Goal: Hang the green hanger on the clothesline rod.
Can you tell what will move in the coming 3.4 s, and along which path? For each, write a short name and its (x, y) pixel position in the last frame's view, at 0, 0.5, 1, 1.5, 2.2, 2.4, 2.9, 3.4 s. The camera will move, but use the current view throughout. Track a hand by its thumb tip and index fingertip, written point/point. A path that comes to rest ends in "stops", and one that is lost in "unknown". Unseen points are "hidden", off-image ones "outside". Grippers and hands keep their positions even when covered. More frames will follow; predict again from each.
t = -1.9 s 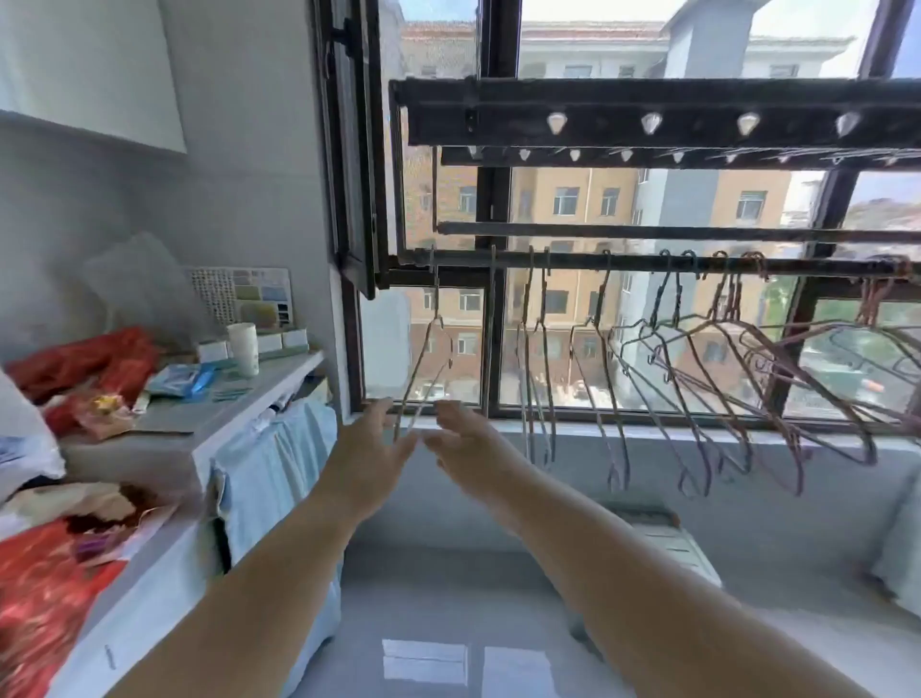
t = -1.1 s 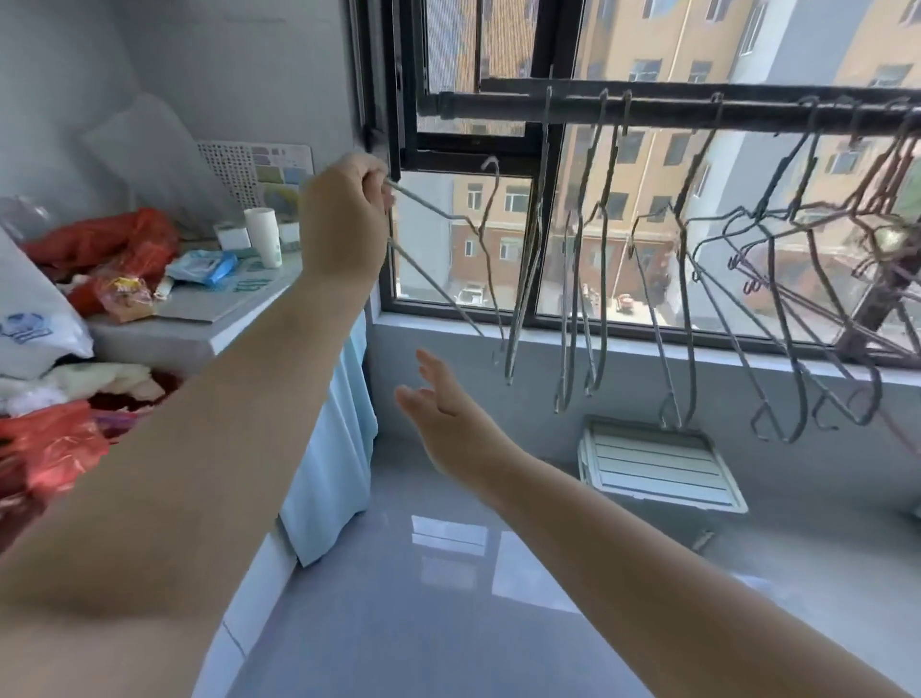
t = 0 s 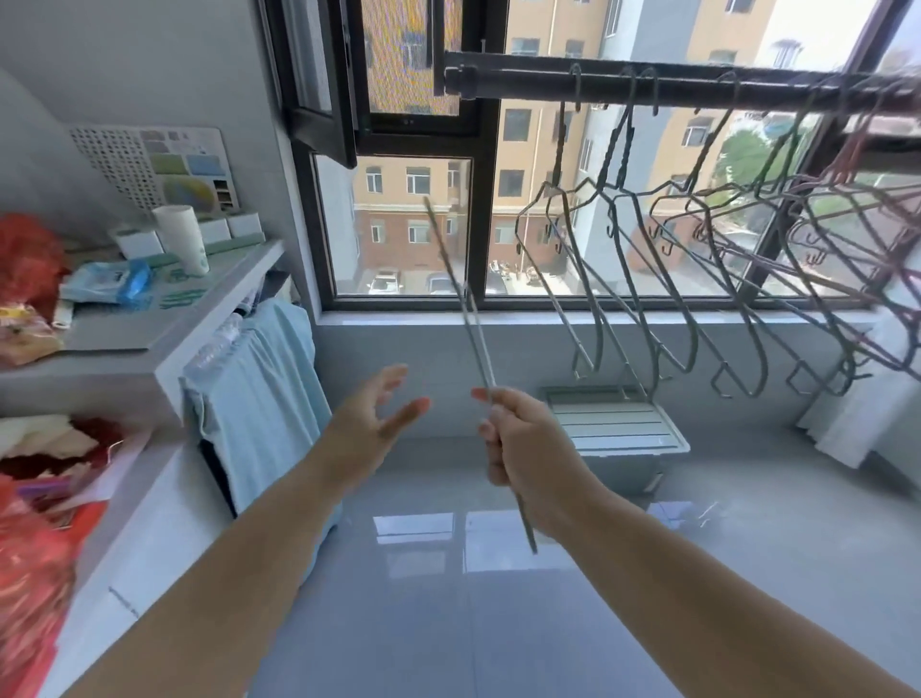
green wire hanger: (482, 367) (478, 270) (481, 236) (497, 260) stops
green wire hanger: (558, 259) (558, 259) (558, 259) (558, 259) (547, 350) (551, 451) (548, 473) (508, 441)
left hand: (431, 400)/(409, 366) (517, 475)/(492, 368) (524, 393)/(487, 331) (626, 398)/(594, 318) (519, 406)/(499, 339) (497, 415)/(476, 356) (469, 459)/(486, 468) (488, 482)/(508, 474)
right hand: (496, 412)/(464, 395) (478, 324)/(452, 299) (465, 294)/(468, 296) (572, 318)/(569, 291) (543, 360)/(539, 360) (612, 461)/(594, 464) (715, 481)/(710, 480) (572, 581)/(548, 536)

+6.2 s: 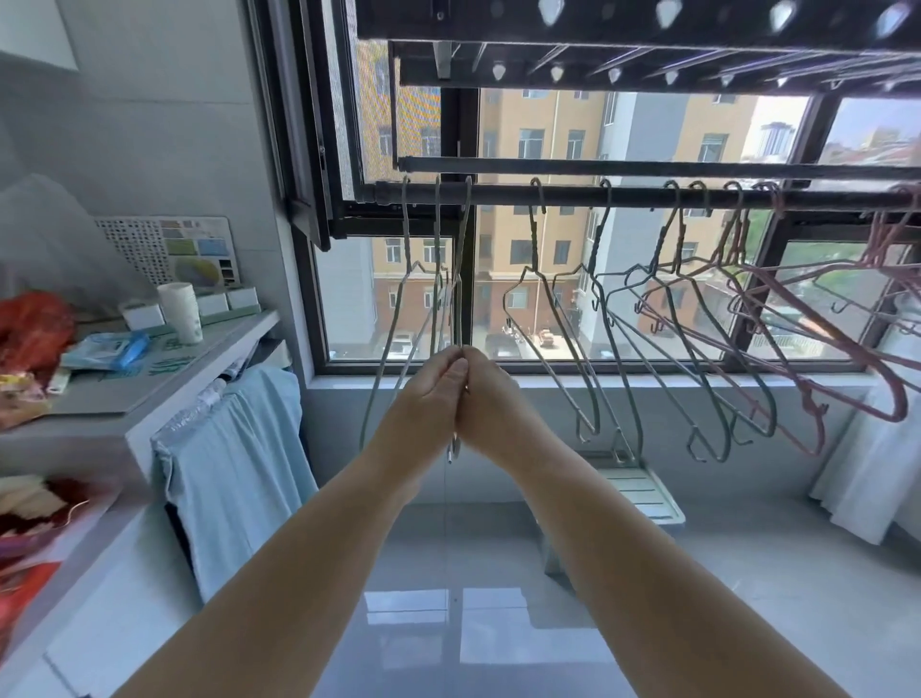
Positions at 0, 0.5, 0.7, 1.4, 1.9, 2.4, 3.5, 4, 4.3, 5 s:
green wire hanger: (458, 331) (465, 349) stops
green wire hanger: (554, 338) (522, 326) (532, 311) (522, 532) (513, 551) (517, 486) (532, 332) (526, 327) (522, 352) (522, 352)
green wire hanger: (602, 345) (602, 345) (602, 345) (602, 345) (602, 345) (602, 345) (602, 345) (602, 345) (592, 342) (570, 335)
left hand: (468, 354)/(480, 349) (555, 398)/(537, 346) (553, 417)/(531, 350) (479, 536)/(446, 481) (472, 553)/(488, 561) (521, 497)/(542, 479) (552, 373)/(545, 344) (575, 359)/(594, 304) unknown
right hand: (444, 380)/(439, 370) (542, 389)/(538, 359) (547, 332)/(541, 313) (639, 549)/(609, 534) (694, 583)/(696, 534) (529, 676)/(528, 604) (548, 421)/(537, 410) (586, 426)/(616, 375) unknown

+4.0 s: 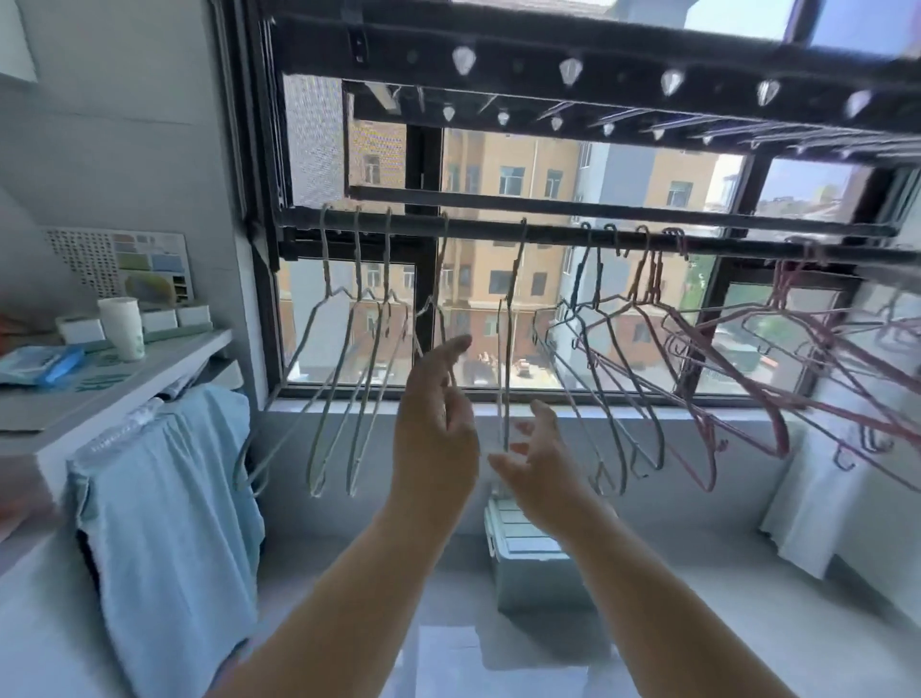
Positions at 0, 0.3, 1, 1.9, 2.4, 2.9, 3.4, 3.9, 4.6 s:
green wire hanger: (435, 353) (430, 380) stops
green wire hanger: (507, 367) (499, 365) (482, 362) (471, 384) stops
green wire hanger: (583, 381) (583, 381) (583, 381) (564, 371) (534, 375) (525, 379) (552, 391) stops
green wire hanger: (613, 374) (613, 374) (613, 374) (613, 374) (613, 374) (613, 374) (607, 359) (601, 363) (555, 502)

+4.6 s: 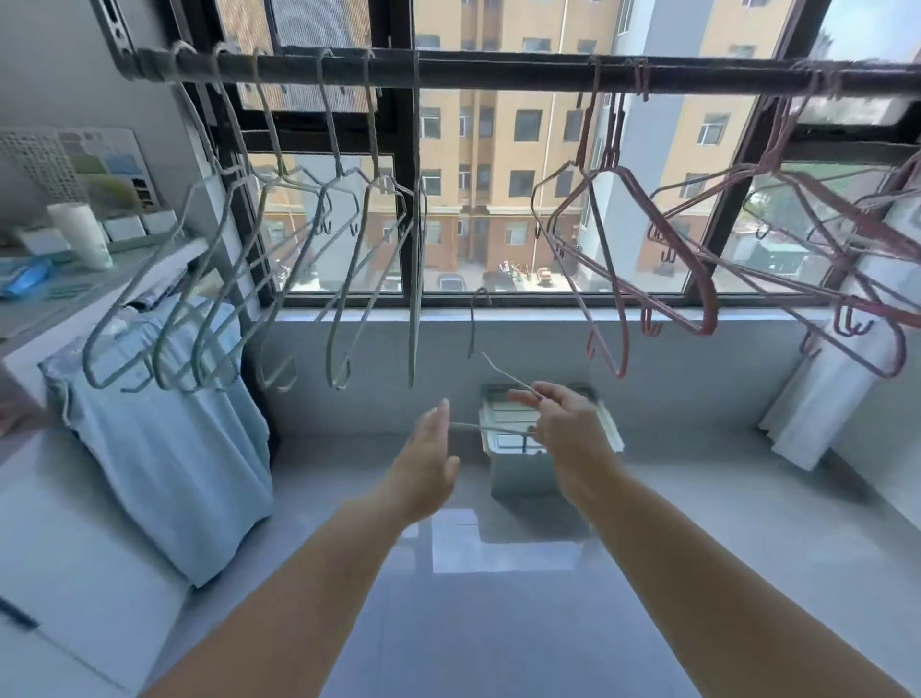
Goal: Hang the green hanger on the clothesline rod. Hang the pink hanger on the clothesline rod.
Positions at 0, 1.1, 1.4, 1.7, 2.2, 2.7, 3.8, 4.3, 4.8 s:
green wire hanger: (489, 399) (479, 450) (461, 445) (498, 364) (500, 229) (463, 262) (454, 269) stops
pink wire hanger: (583, 259) (583, 259) (583, 259) (583, 259) (583, 259) (583, 259) (506, 248) (531, 261) (531, 261)
pink wire hanger: (645, 245) (645, 245) (645, 245) (645, 245) (645, 245) (645, 245) (645, 245) (625, 232) (582, 195)
left hand: (458, 455)/(443, 396) (380, 478)/(390, 503) (472, 504)/(472, 525) (512, 508)/(524, 489) (500, 353)/(511, 340) (500, 384)/(507, 364) (544, 353)/(536, 325) (701, 386)/(674, 315) (647, 402)/(613, 335)
right hand: (540, 404)/(522, 390) (583, 480)/(572, 458) (467, 467)/(459, 446) (479, 447)/(471, 419) (486, 271)/(482, 260) (472, 294)/(474, 273) (501, 311)/(510, 261) (671, 298)/(671, 251) (650, 191)/(637, 176)

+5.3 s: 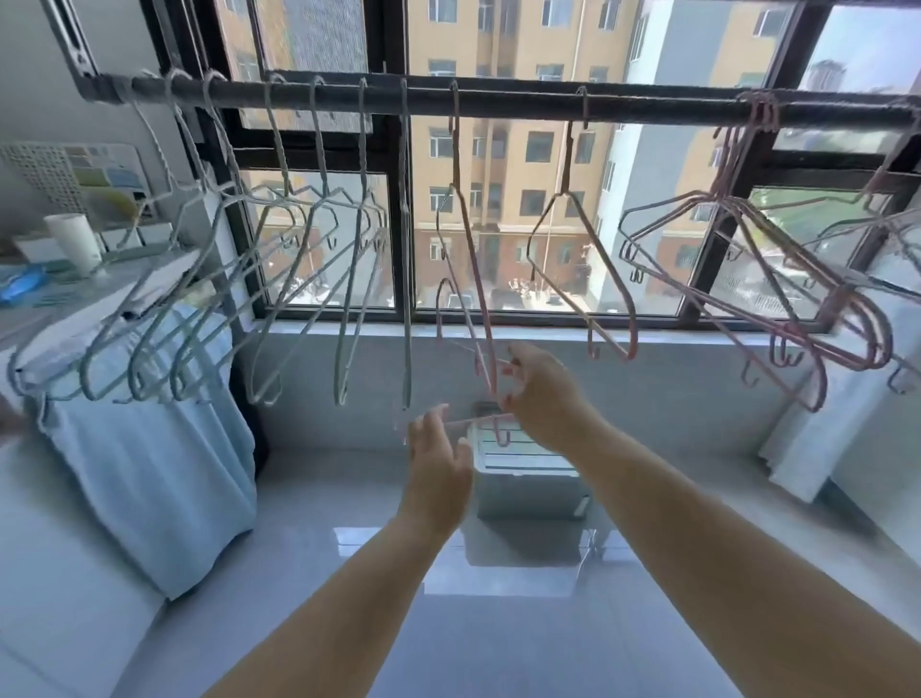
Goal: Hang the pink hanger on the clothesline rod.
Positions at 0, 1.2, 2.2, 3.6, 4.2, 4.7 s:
pink wire hanger: (468, 381) (534, 505) (504, 418) (515, 289) stops
pink wire hanger: (583, 273) (583, 273) (583, 273) (569, 243) (578, 363) (562, 488)
left hand: (458, 439)/(446, 403) (395, 556)/(390, 554) (522, 527)/(542, 514) (601, 347)/(595, 289) (639, 450)/(583, 387) (555, 514)/(571, 501)
right hand: (516, 385)/(508, 364) (736, 487)/(698, 461) (524, 549)/(488, 492) (559, 294)/(547, 285) (597, 386)/(573, 372) (657, 491)/(641, 481)

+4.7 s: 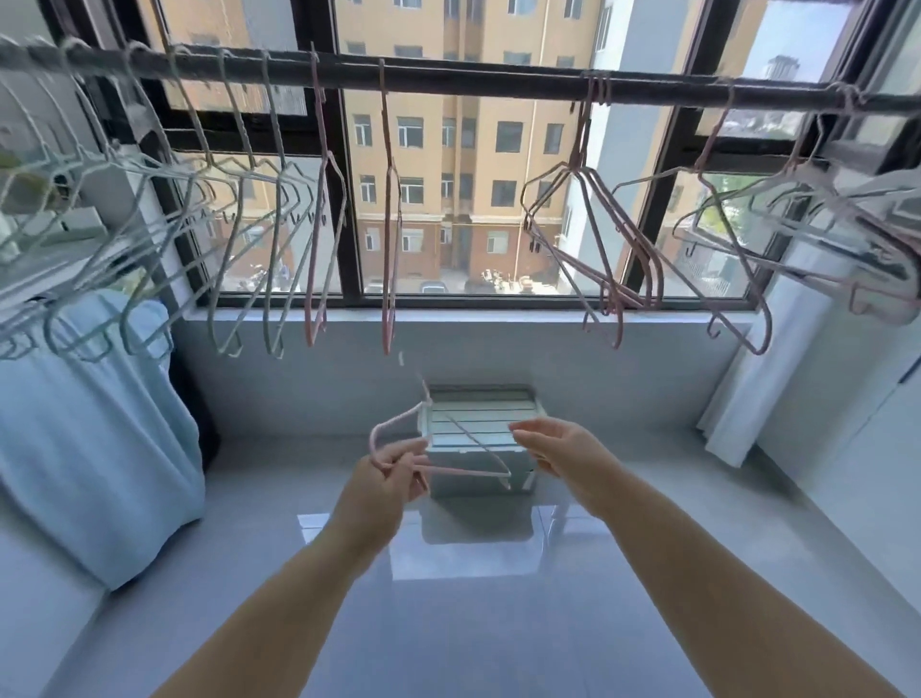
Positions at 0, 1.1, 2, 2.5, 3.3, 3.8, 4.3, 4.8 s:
pink wire hanger: (439, 439) (518, 444) (443, 229) (416, 256) stops
pink wire hanger: (578, 245) (578, 245) (578, 245) (578, 245) (528, 216) (463, 230) (489, 239) (489, 239)
pink wire hanger: (602, 235) (602, 235) (602, 235) (602, 235) (602, 235) (602, 235) (583, 225) (543, 202)
left hand: (409, 454)/(429, 444) (427, 531)/(394, 514) (445, 318)/(460, 304) (546, 416)/(516, 390) (558, 318)/(554, 276) (488, 331)/(491, 304) (666, 362)/(624, 296) (626, 353)/(604, 293)
right hand: (511, 433)/(503, 426) (561, 476)/(530, 473) (428, 248)/(415, 228) (557, 318)/(600, 261) (535, 239)/(520, 221) (457, 265)/(457, 240) (634, 284)/(638, 232) (584, 222)/(563, 208)

